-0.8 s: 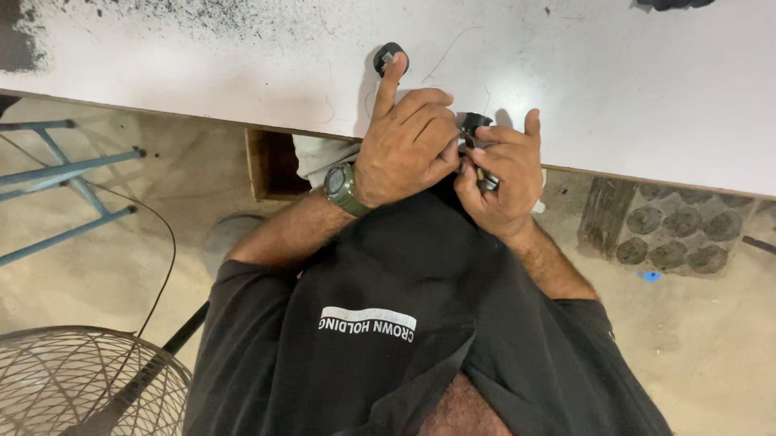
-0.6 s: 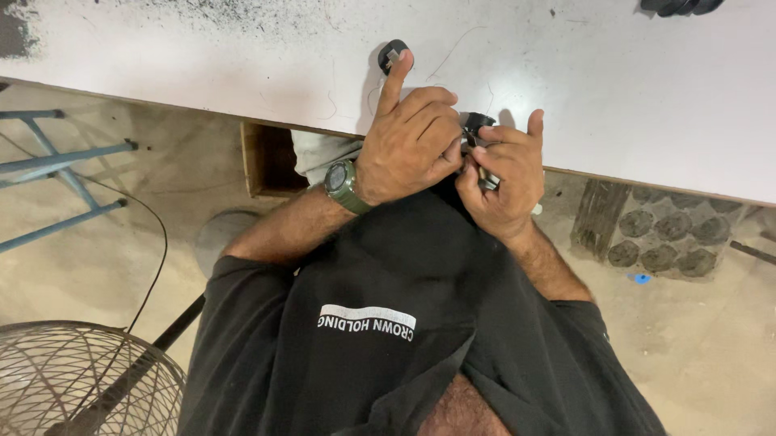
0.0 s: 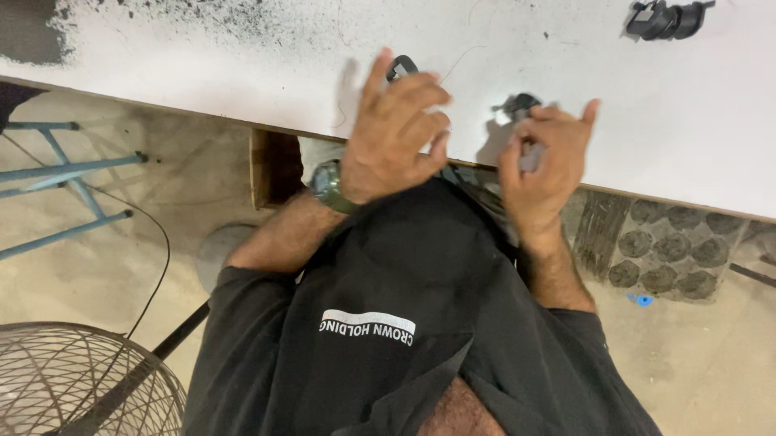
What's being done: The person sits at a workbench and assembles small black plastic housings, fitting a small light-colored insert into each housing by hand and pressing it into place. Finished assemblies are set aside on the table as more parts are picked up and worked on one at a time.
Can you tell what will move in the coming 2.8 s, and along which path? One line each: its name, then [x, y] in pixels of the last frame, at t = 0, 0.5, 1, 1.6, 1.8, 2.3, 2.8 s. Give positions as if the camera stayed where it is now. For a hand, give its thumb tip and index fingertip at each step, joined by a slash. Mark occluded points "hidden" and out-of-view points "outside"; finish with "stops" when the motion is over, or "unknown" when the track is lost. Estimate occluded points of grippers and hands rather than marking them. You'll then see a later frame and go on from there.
small black plastic housing: [521, 107] [648, 56] stops
small black plastic housing: [401, 70] [443, 111] [465, 140] [467, 133] stops
small knife with taped handle: [529, 150] [519, 125] [490, 132] [479, 174] [477, 173] [475, 173] [473, 182]
left hand: [446, 125]/[439, 122] [439, 125]/[457, 98] [452, 155]/[460, 142] [450, 147]/[448, 143] [448, 149]/[449, 144] [459, 152]/[455, 151] [448, 143]/[443, 144]
right hand: [516, 124]/[521, 117] [500, 136]/[499, 119] [461, 158]/[481, 139] [472, 170]/[489, 167] [469, 163]/[479, 162] [466, 163]/[475, 161] [467, 169]/[475, 174]

